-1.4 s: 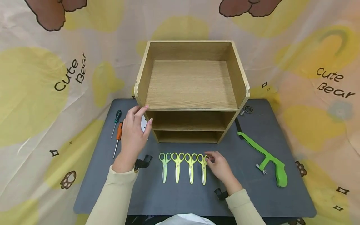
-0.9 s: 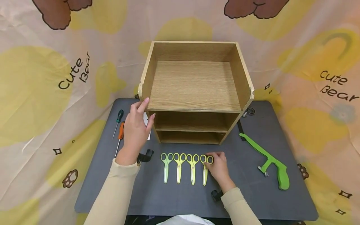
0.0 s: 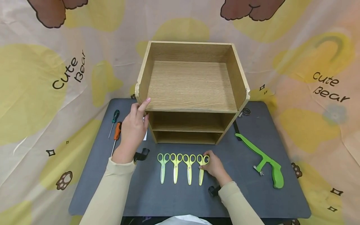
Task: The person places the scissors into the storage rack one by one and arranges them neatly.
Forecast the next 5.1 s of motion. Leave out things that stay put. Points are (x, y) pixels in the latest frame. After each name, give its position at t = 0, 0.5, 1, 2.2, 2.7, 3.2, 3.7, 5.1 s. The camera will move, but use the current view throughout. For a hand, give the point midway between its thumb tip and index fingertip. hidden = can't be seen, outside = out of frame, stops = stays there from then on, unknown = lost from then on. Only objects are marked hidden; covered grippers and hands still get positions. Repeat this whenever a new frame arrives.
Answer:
yellow craft scissors: (202, 167) (202, 167) (204, 164) (210, 153) (213, 146) (214, 137) (225, 119) (225, 98)
right hand: (201, 162) (199, 161) (201, 155) (208, 146) (212, 141) (215, 141) (226, 126) (223, 111)

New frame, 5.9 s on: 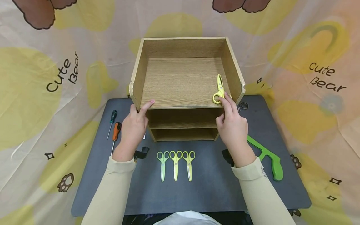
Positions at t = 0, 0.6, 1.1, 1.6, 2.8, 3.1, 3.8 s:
right hand: (220, 106) (221, 105) (215, 115) (195, 135) (186, 156) stops

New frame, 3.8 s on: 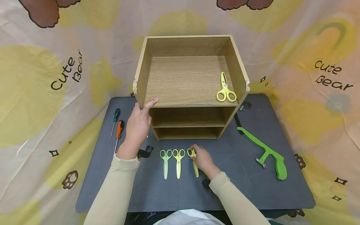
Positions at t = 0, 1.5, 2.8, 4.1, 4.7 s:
yellow craft scissors: (194, 161) (197, 152) (202, 139) (203, 107) (202, 98)
right hand: (189, 155) (191, 144) (198, 143) (201, 114) (200, 109)

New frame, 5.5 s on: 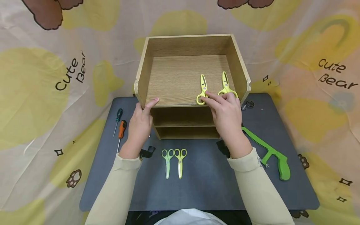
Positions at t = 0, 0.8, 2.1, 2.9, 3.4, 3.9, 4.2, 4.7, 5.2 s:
right hand: (203, 100) (205, 97) (185, 126) (178, 146) (176, 153) (176, 155) (175, 156) (174, 158) (174, 155)

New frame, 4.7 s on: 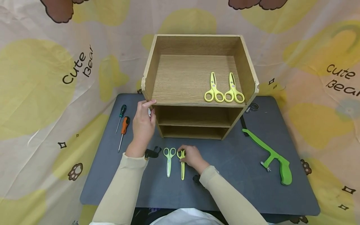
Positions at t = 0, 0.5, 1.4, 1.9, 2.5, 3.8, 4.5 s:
yellow craft scissors: (182, 162) (183, 160) (186, 147) (189, 144) (198, 137) (194, 102) (193, 92)
right hand: (176, 156) (177, 154) (180, 144) (185, 146) (195, 143) (190, 112) (188, 106)

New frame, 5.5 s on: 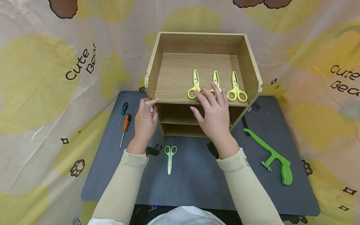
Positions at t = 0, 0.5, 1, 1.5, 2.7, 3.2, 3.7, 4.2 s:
light green craft scissors: (170, 158) (170, 158) (170, 158) (169, 159) (170, 161) (174, 158) (176, 153) (178, 142)
right hand: (191, 100) (181, 121) (170, 144) (165, 150) (167, 156) (169, 152) (171, 150) (174, 144)

